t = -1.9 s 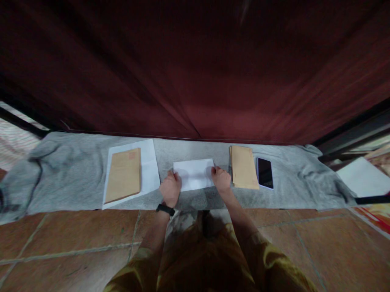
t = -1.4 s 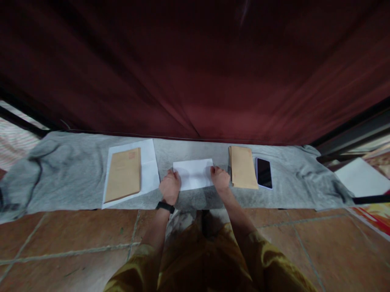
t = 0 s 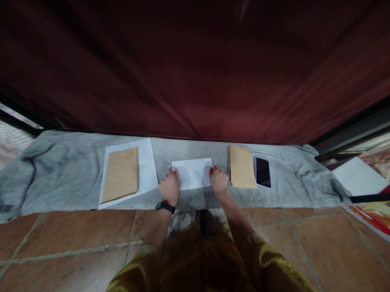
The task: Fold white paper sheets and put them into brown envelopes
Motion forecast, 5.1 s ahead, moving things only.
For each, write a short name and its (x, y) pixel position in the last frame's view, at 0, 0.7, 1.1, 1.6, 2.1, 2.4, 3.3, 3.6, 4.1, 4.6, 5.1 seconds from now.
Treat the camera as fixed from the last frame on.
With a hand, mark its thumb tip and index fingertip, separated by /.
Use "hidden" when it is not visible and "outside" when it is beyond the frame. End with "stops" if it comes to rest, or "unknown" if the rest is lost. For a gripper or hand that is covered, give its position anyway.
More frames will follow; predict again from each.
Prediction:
folded white paper sheet: (192, 174) (192, 174) (192, 174) (192, 174) (192, 174) (192, 174) (192, 174) (192, 174) (197, 180) (197, 172) (196, 175)
left hand: (175, 173)/(170, 174) (176, 173)/(171, 175) (176, 173)/(171, 175) (175, 174)/(172, 172) (203, 185)/(202, 173) (201, 187)/(201, 174) (189, 200)/(186, 185) (186, 202)/(181, 187) (185, 203)/(181, 188) (188, 195)/(184, 178) (200, 204)/(201, 188)
right hand: (213, 169)/(215, 171) (213, 169)/(216, 172) (212, 170)/(215, 171) (213, 171)/(215, 169) (214, 172)/(215, 170) (198, 172)/(197, 165) (204, 176)/(206, 165) (202, 169)/(203, 160) (199, 166)/(197, 165) (207, 167)/(210, 172) (210, 172)/(210, 172)

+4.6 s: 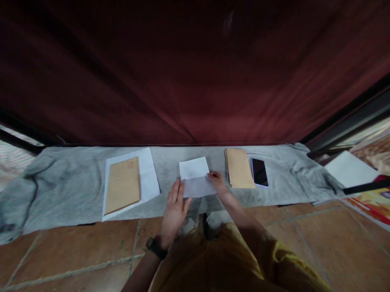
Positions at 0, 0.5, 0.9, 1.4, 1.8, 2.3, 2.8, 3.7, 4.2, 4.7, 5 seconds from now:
left hand: (189, 199)/(185, 183) (202, 207)/(202, 192) (198, 204)/(199, 189) (187, 202)/(200, 190) (188, 202)/(198, 193) (188, 203)/(198, 192) (190, 204)/(200, 193) (184, 203)/(192, 191) (185, 198)/(188, 195) (185, 184)/(186, 187) (185, 177)/(183, 181)
right hand: (206, 171)/(209, 176) (209, 176)/(209, 176) (210, 177)/(210, 178) (211, 178)/(210, 176) (195, 185)/(189, 184) (191, 174)/(187, 168) (211, 197)/(205, 191) (213, 197)/(207, 195) (213, 196)/(208, 193) (211, 182)/(210, 185) (209, 176)/(209, 179)

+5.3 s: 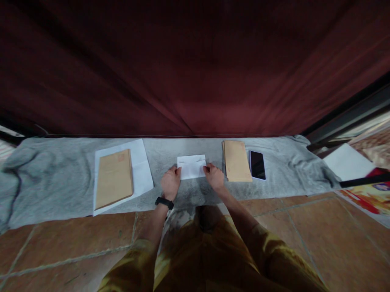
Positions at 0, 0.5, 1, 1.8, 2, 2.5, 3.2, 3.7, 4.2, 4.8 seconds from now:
left hand: (180, 169)/(177, 172) (178, 171)/(179, 174) (178, 169)/(175, 170) (179, 167)/(176, 169) (178, 166)/(175, 168) (178, 166)/(175, 168) (179, 166)/(176, 167) (179, 166)/(175, 167) (179, 166)/(176, 167) (196, 178)/(194, 167)
right hand: (205, 167)/(207, 169) (205, 167)/(207, 168) (204, 164)/(207, 165) (204, 162)/(207, 163) (203, 161)/(207, 163) stops

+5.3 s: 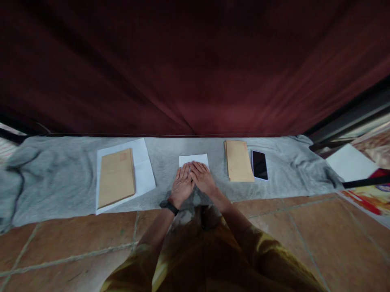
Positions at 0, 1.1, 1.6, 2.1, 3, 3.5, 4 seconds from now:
folded white paper sheet: (194, 165) (194, 165) (194, 165) (195, 165) (198, 166) (197, 174) (196, 175)
left hand: (193, 179)/(192, 167) (187, 183)/(181, 171) (181, 164)/(181, 159) unknown
right hand: (190, 174)/(188, 165) (193, 175)/(192, 166) (195, 175)/(194, 165) (192, 178)/(192, 165) (205, 170)/(202, 172) (206, 177)/(207, 177) (207, 176)/(209, 177)

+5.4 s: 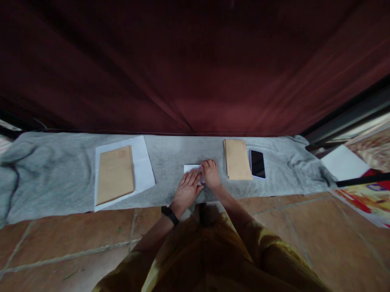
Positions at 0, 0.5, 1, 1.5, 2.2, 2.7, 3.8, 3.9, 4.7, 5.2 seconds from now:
left hand: (200, 186)/(201, 174) (200, 190)/(197, 176) (192, 192)/(190, 178) (185, 189)/(192, 181) (184, 171)/(184, 171) (186, 173)/(184, 176) (184, 176)/(180, 171) (184, 176)/(180, 171) (185, 175)/(181, 173) (189, 171)/(183, 170)
right hand: (202, 166)/(200, 165) (198, 178)/(196, 169) (204, 180)/(205, 169) (200, 189)/(199, 178) (208, 172)/(204, 172) (206, 166)/(202, 161) (203, 181)/(205, 170) (205, 181)/(206, 170) (200, 175)/(203, 165) (204, 181)/(197, 173)

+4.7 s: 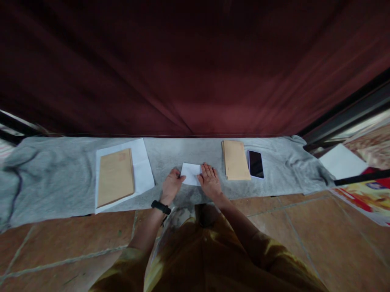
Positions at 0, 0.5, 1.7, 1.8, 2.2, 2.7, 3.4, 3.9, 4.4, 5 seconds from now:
folded white paper sheet: (196, 174) (196, 174) (197, 178) (198, 177) (198, 177) (197, 177) (197, 177) (202, 179) stops
brown envelope: (115, 177) (115, 177) (114, 176) (114, 177) (108, 178) (128, 177) (157, 177) stops
left hand: (185, 177)/(181, 174) (187, 172)/(182, 171) (122, 189)/(100, 187) (121, 190)/(98, 187) (111, 190)/(92, 188) unknown
right hand: (199, 176)/(202, 166) (203, 182)/(196, 174) (203, 174)/(200, 170) (203, 173)/(199, 170) (204, 172)/(199, 169) (204, 172)/(199, 169) (204, 172)/(200, 169) (208, 174)/(202, 172) (209, 174)/(204, 170) (200, 180)/(197, 171)

